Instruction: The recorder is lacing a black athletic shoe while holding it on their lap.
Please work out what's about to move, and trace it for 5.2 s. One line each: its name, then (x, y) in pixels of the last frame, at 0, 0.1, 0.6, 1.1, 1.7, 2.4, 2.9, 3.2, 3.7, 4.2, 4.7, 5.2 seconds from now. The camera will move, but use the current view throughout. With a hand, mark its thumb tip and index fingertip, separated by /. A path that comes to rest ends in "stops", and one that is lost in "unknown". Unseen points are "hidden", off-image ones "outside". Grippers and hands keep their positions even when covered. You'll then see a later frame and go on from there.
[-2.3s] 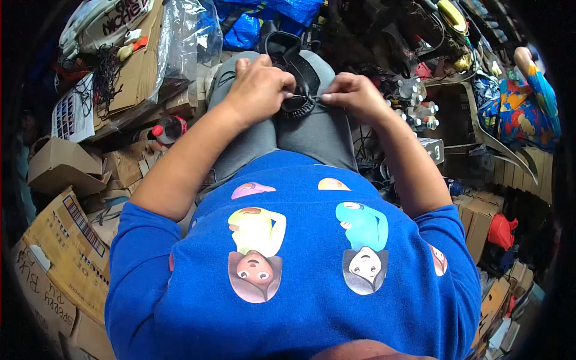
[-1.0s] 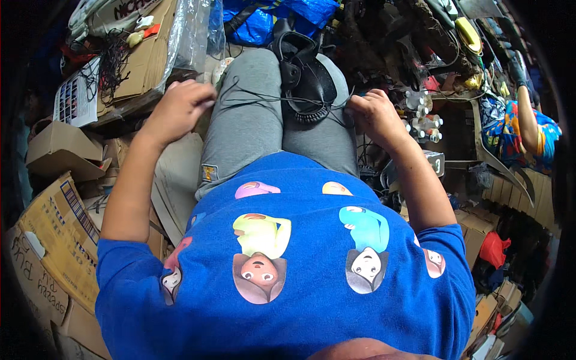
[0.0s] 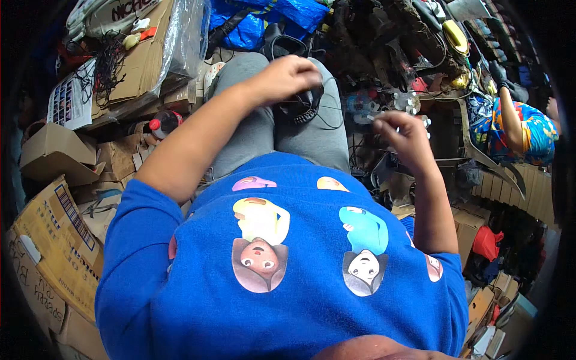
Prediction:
black leather shoe: (299, 97) (299, 82) (299, 82) (300, 104) (297, 102) (299, 104) (295, 105) (295, 106) (290, 79) (290, 79) (299, 103) (299, 96)
thin black lace: (324, 110) (322, 110) (309, 102) (324, 99) (321, 106) (315, 109) (312, 98) (309, 104) (316, 101) (321, 105) (317, 102) (322, 110)
left hand: (319, 82)/(317, 81) (302, 48)/(313, 57) (90, 79)/(93, 78) (309, 101)/(315, 92) (306, 102)/(310, 98) (303, 107)/(316, 104) (297, 104)/(310, 100) (302, 102)/(311, 97) (227, 82)/(216, 91) (192, 30)/(202, 46) (314, 96)/(313, 87) (311, 96)/(315, 91)
right hand: (375, 125)/(374, 123) (376, 97)/(374, 98) (409, 138)/(411, 132) (339, 103)/(333, 94) (337, 108)/(332, 103) (331, 120)/(319, 110) (329, 107)/(317, 108) (319, 112)/(317, 106) (399, 121)/(391, 114) (378, 135)/(369, 136) (321, 111)/(329, 109) (339, 113)/(333, 103)

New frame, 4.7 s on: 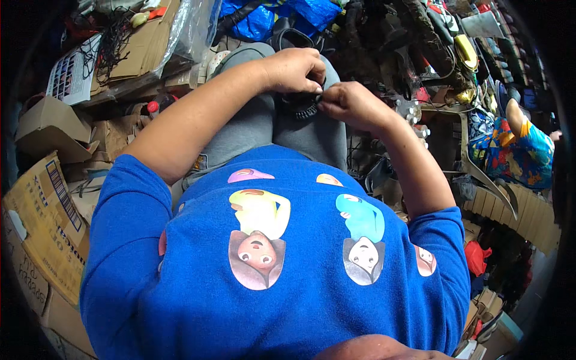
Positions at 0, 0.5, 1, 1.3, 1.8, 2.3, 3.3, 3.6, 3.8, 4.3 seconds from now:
black leather shoe: (300, 97) (300, 90) (302, 90) (302, 90) (299, 89) (299, 94) (298, 72) stops
left hand: (316, 91)/(316, 82) (313, 91)/(317, 86) (315, 90)/(322, 89) (315, 92)/(325, 92) (312, 91)/(323, 91) (305, 94)/(319, 90) (272, 93)/(283, 88) (281, 95)/(295, 93) (279, 95)/(293, 93) (288, 95)/(300, 94)
right hand: (322, 107)/(330, 106) (340, 110)/(335, 100) (337, 111)/(331, 102) (338, 107)/(331, 98) (337, 109)/(326, 99) (324, 104)/(321, 96) (333, 120)/(319, 105) (337, 106)/(321, 99) (336, 106)/(319, 99) (336, 112)/(316, 101)

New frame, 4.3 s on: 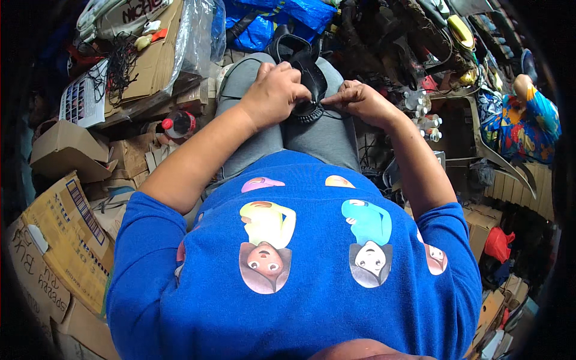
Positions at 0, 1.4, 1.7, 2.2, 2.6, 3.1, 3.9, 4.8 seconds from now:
black leather shoe: (304, 74) (304, 72) (303, 71) (305, 66) (307, 69) (297, 76) (297, 76) (306, 100)
thin black lace: (320, 105) (318, 99) (318, 98) (328, 97) (334, 111) (310, 98) (313, 90) (324, 99)
left hand: (296, 100)/(307, 98) (296, 98)/(302, 94) (305, 102)/(305, 93) (299, 98)/(301, 94) (301, 105)/(306, 102) (262, 104)/(271, 100) (92, 92)/(97, 81) (314, 98)/(316, 92)
right hand: (344, 111)/(324, 103) (335, 107)/(326, 101) (325, 104)/(322, 98) (339, 107)/(339, 99) (358, 85)/(359, 81) (351, 106)/(347, 104) (458, 105)/(456, 102) (332, 104)/(328, 97)

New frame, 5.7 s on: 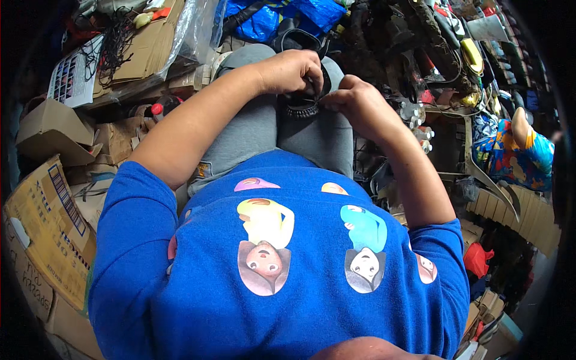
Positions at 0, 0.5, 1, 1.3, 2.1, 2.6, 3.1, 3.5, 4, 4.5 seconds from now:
black leather shoe: (301, 96) (300, 72) (300, 72) (300, 72) (278, 74) (315, 71) (316, 71) (307, 70) (311, 73) (302, 101)
thin black lace: (317, 100) (326, 99) (325, 100) (329, 101) (265, 100) (265, 100) (265, 100) (265, 100) (265, 100) (325, 106)
left hand: (305, 93)/(317, 90) (257, 110)/(249, 102) (229, 18)/(219, 40) (200, 20)/(204, 28) (255, 40)/(238, 37) (275, 38)/(279, 34) (289, 55)/(277, 43) (281, 56)/(270, 42) (311, 122)/(300, 109) (322, 97)/(319, 87)
right hand: (335, 106)/(323, 103) (420, 101)/(403, 96) (367, 135)/(373, 140) (410, 112)/(402, 103) (294, 101)/(301, 93) (324, 99)/(336, 112) (323, 100)/(332, 110) (318, 101)/(325, 101) (320, 101)/(328, 99) (326, 114)/(337, 121)

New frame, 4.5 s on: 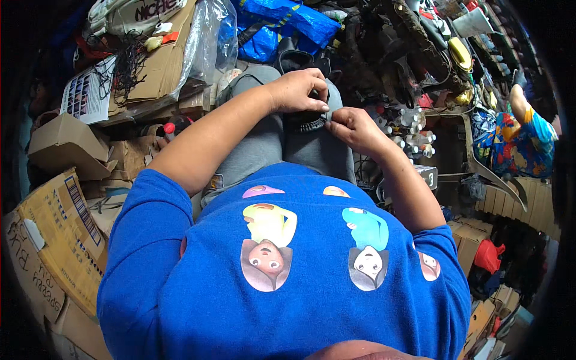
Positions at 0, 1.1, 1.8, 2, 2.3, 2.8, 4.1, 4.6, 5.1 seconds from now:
black leather shoe: (304, 115) (301, 103) (301, 103) (303, 104) (304, 104) (307, 103) (308, 104) (305, 90) (308, 89)
thin black lace: (326, 119) (318, 114) (316, 113) (318, 113) (320, 112) (321, 110) (319, 109) (315, 109) (320, 112)
left hand: (323, 110)/(320, 101) (310, 106)/(319, 105) (312, 106)/(321, 105) (317, 107)/(325, 106) (316, 107)/(326, 107) (319, 105)/(328, 105) (308, 89)/(328, 85) (285, 111)/(293, 104) (290, 111)/(300, 109)
right hand: (328, 126)/(338, 132) (346, 125)/(335, 113) (343, 123)/(333, 113) (345, 122)/(334, 112) (347, 123)/(336, 112) (346, 122)/(336, 115) (334, 118)/(330, 111) (344, 128)/(328, 115) (347, 120)/(329, 113)

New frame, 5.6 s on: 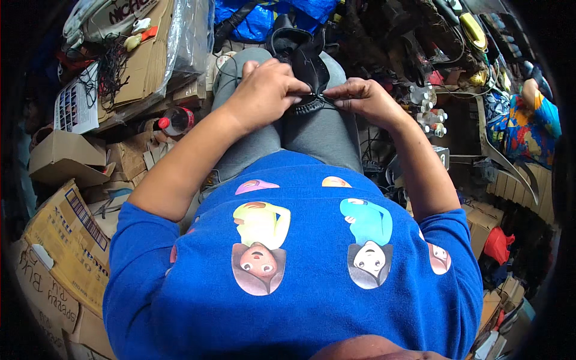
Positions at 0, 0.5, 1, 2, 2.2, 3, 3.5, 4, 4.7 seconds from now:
black leather shoe: (304, 67) (304, 64) (306, 65) (306, 65) (305, 65) (295, 109) (295, 109) (301, 98) (301, 99)
thin black lace: (320, 97) (318, 99) (328, 96) (337, 100) (337, 100) (328, 105) (323, 93) (326, 94) (322, 96)
left hand: (296, 98)/(305, 92) (309, 99)/(306, 94) (300, 93)/(300, 91) (305, 98)/(308, 95) (304, 97)/(307, 95) (305, 88)/(307, 91) (160, 99)/(160, 87) (312, 95)/(314, 84) (306, 97)/(321, 92)
right hand: (337, 106)/(325, 95) (326, 99)/(325, 94) (340, 102)/(343, 97) (363, 93)/(364, 88) (363, 74)/(363, 70) (379, 40)/(363, 40) (417, 122)/(412, 114) (341, 93)/(334, 89) (337, 105)/(329, 96)

